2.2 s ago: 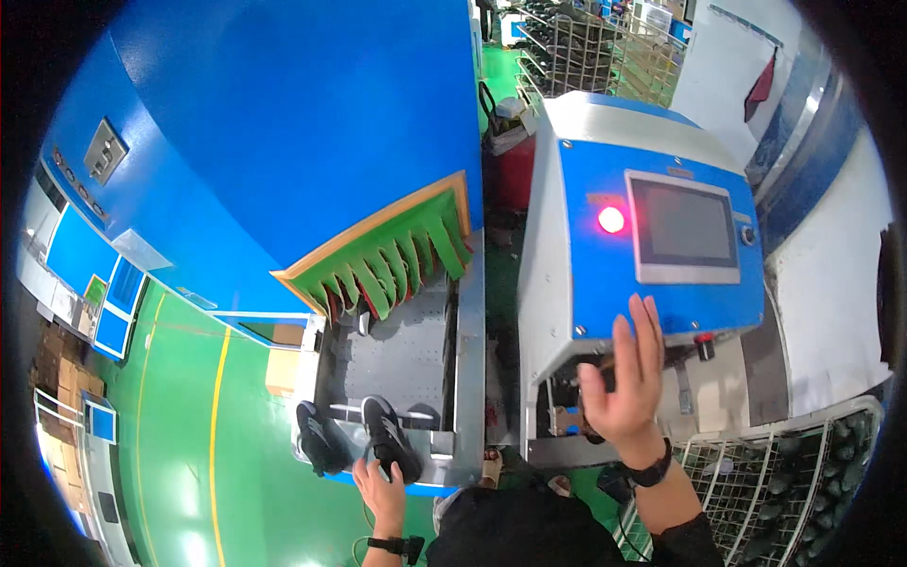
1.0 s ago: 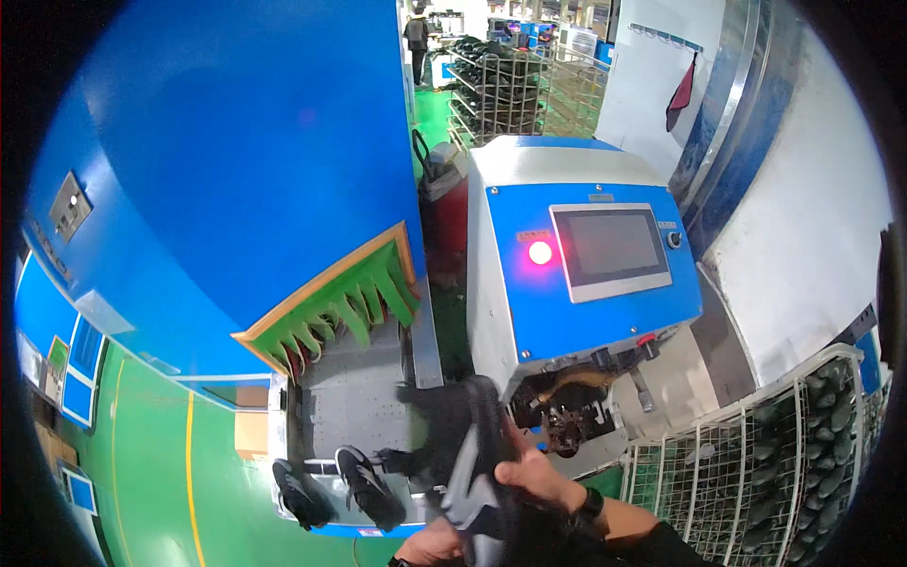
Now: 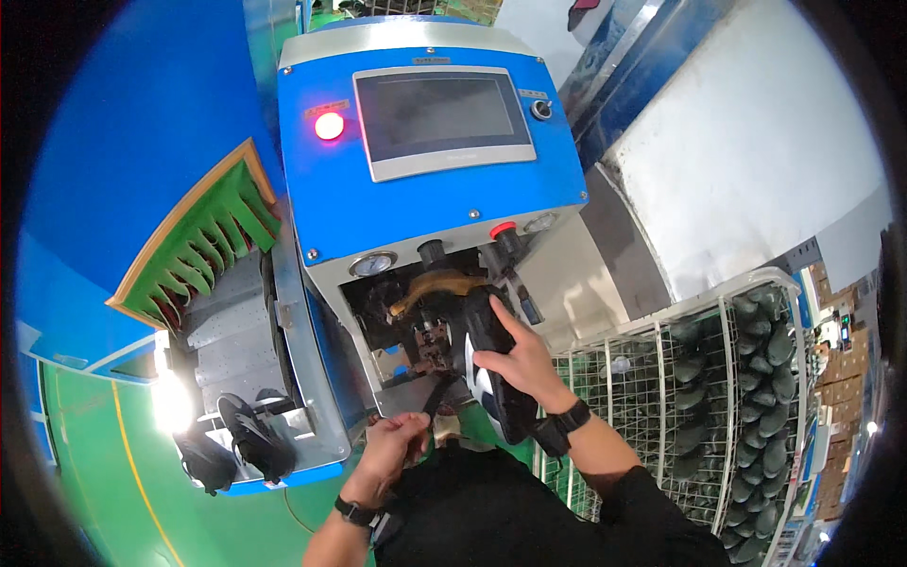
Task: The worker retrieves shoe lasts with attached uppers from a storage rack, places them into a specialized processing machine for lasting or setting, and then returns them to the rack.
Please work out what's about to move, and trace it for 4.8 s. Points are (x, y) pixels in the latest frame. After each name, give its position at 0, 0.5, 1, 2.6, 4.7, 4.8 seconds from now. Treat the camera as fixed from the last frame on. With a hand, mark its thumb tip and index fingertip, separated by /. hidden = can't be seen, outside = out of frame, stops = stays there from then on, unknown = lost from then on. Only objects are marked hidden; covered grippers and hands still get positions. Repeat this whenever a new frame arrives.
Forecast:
black and white sneaker: (495, 363) (434, 345) (450, 350) (483, 433) (271, 430) (265, 424)
left hand: (424, 418)/(429, 428) (404, 388)/(414, 393) (419, 399)/(434, 417) (418, 414)/(408, 419) (298, 483)/(283, 475) (298, 475)/(284, 469)
right hand: (482, 359)/(496, 298) (443, 339)/(458, 288) (466, 403)/(486, 360) (596, 355)/(598, 350) (534, 388)/(531, 378) (530, 389)/(527, 378)

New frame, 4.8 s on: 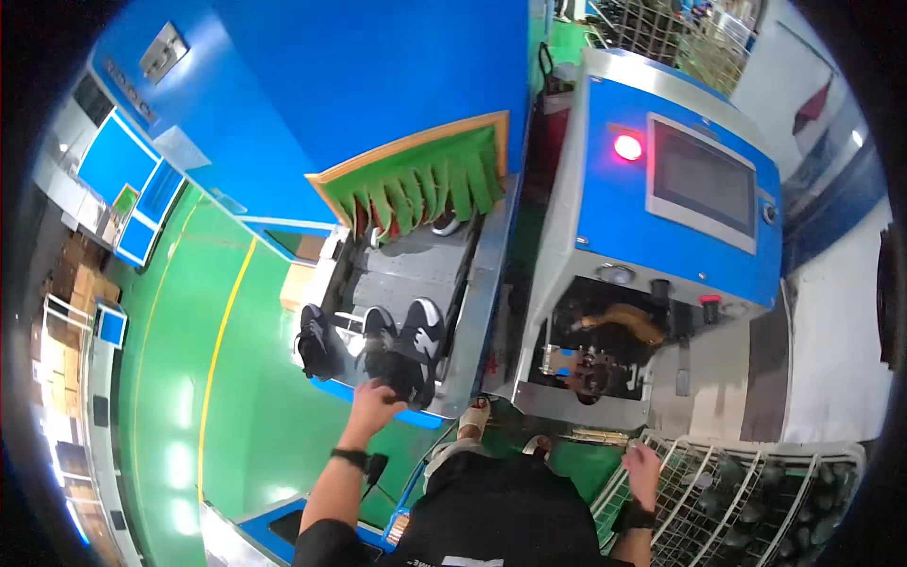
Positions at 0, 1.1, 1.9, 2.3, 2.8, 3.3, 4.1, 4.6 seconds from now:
black and white sneaker: (377, 344) outside hidden hidden hidden hidden hidden hidden
black and white sneaker: (417, 352) outside hidden hidden hidden hidden hidden hidden
black and white sneaker: (446, 221) (446, 221) (446, 221) (455, 206) (426, 265) (575, 353) (641, 404) (621, 354)
left hand: (403, 408)/(393, 396) outside (439, 278)/(438, 266) (466, 227)/(439, 219) (415, 296)/(425, 280) (527, 361)/(515, 353) (536, 414)/(536, 427) (506, 394)/(508, 406)
right hand: (632, 451)/(635, 441) (526, 417)/(518, 404) (568, 270)/(608, 241) (582, 304)/(622, 283) (561, 285)/(595, 255) (541, 401)/(632, 328) (623, 391)/(664, 349) (599, 363)/(641, 337)

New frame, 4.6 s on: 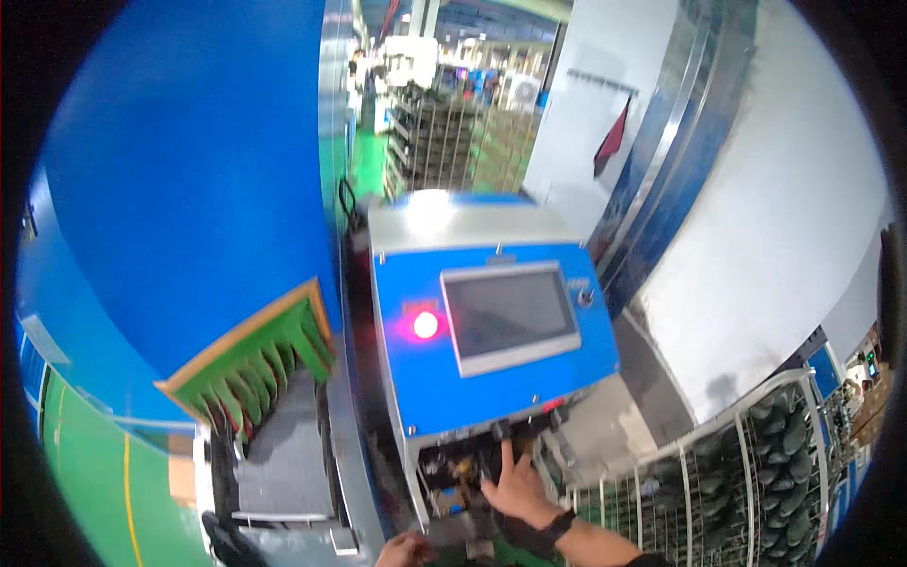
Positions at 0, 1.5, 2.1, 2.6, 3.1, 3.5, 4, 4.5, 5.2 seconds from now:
black and white sneaker: (499, 465) (498, 557) (532, 552) (505, 552) (276, 540) stops
black and white sneaker: (242, 442) (242, 442) (242, 442) (242, 442) (242, 442) (242, 442) (268, 419) (406, 538) (550, 527)
dark green shoe last: hidden (577, 522) (655, 516) hidden hidden hidden hidden hidden hidden
left hand: (418, 537)/(425, 545) (453, 564)/(447, 565) (494, 562)/(482, 558) outside/(452, 566) outside (261, 507)/(242, 493) (271, 450)/(275, 448) outside/(383, 536) outside
right hand: (484, 479)/(510, 439) (568, 553)/(591, 531) (648, 520)/(663, 520) (660, 518)/(665, 520) (512, 476)/(506, 456) (428, 416)/(430, 401) (430, 428)/(422, 406) (414, 528)/(406, 487) (545, 511)/(549, 479)

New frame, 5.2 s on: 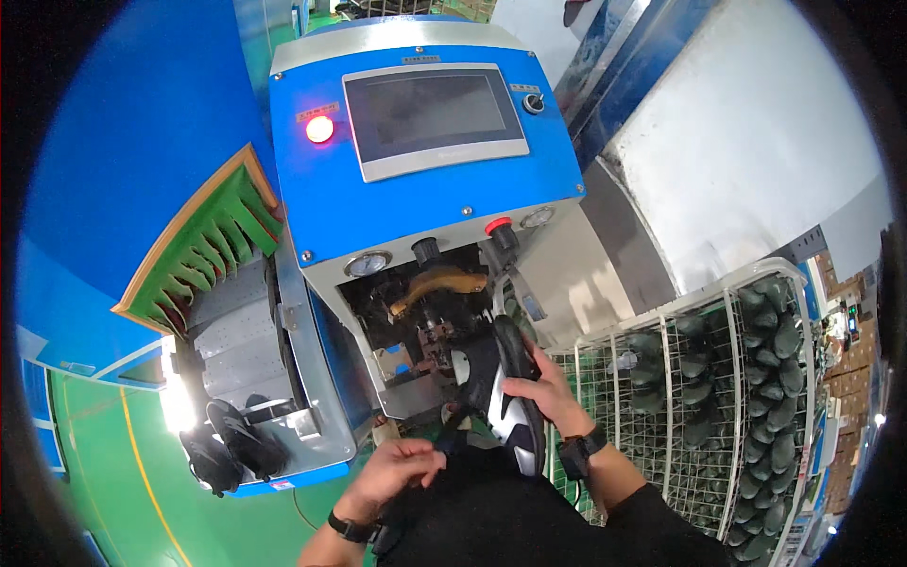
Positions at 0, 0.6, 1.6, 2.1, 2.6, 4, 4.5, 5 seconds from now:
black and white sneaker: (247, 438) (247, 438) (247, 438) hidden hidden (246, 504) outside hidden
black and white sneaker: (507, 394) (464, 356) (474, 466) (438, 444) (531, 423) (256, 493) outside hidden
dark green shoe last: (462, 366) hidden (479, 362) (468, 383) (640, 433) hidden hidden hidden
left hand: (440, 453)/(436, 467) (414, 392)/(417, 397) (461, 423)/(473, 462) (394, 442)/(389, 444) (460, 441)/(447, 441) (299, 512)/(290, 513) outside (343, 557)/(342, 556)
right hand: (505, 374)/(511, 335) (447, 339)/(455, 282) (499, 482)/(508, 429) (476, 421)/(485, 374) (625, 436)/(638, 443) (464, 400)/(457, 382) (426, 406)/(420, 397) (389, 375)/(374, 372)

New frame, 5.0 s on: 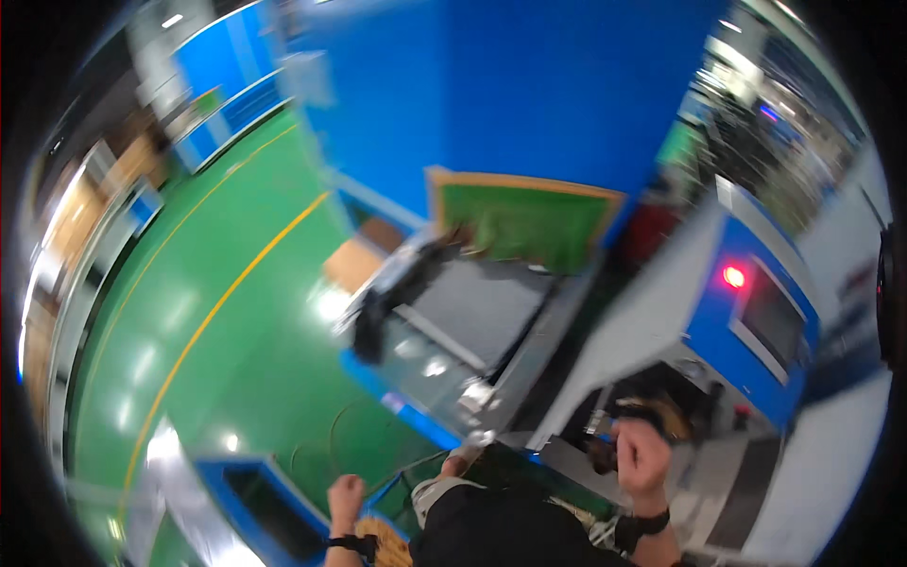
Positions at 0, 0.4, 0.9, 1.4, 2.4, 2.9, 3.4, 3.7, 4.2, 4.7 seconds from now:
black and white sneaker: hidden (592, 242) (594, 198) (572, 227) (729, 445) (721, 522) (685, 529) (661, 519) (662, 485) (669, 520)
left hand: (365, 479)/(362, 477) (517, 349)/(519, 346) (562, 243)/(552, 229) (540, 281)/(533, 265) (616, 440)/(606, 420) (631, 456)/(633, 460) (610, 541)/(631, 526) (578, 490)/(571, 486) (576, 453)/(574, 460) (594, 533)/(612, 527)
right hand: (634, 438)/(631, 427) (668, 356)/(697, 337) (663, 391)/(694, 389) (658, 386)/(689, 374) (639, 481)/(712, 442) (675, 530)/(673, 495) (667, 535)/(658, 508) (652, 520)/(680, 495) (652, 491)/(685, 459) (660, 542)/(674, 506)

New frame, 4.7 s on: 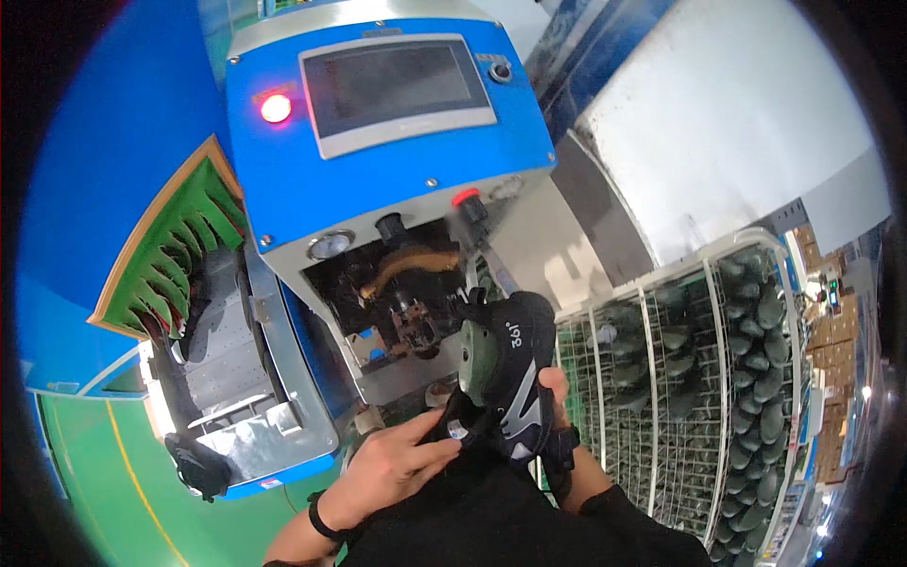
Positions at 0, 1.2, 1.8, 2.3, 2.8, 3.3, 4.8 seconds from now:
black and white sneaker: (507, 376) (360, 382) (265, 440) (250, 456) stops
black and white sneaker: (186, 337) (186, 337) (186, 337) (186, 337) (188, 333) (259, 421) (181, 378)
left hand: (451, 460)/(456, 443) (339, 406)/(328, 391) (272, 450)/(268, 438) (221, 383)/(203, 373) (196, 359)/(183, 353) (240, 399)/(240, 397) (231, 304)/(235, 298)
right hand: (537, 382)/(514, 331) (504, 356)/(484, 349) (452, 354)/(442, 334) (273, 242)/(282, 191) (319, 252)/(315, 225) (298, 235)/(288, 222) (322, 254)/(320, 244)

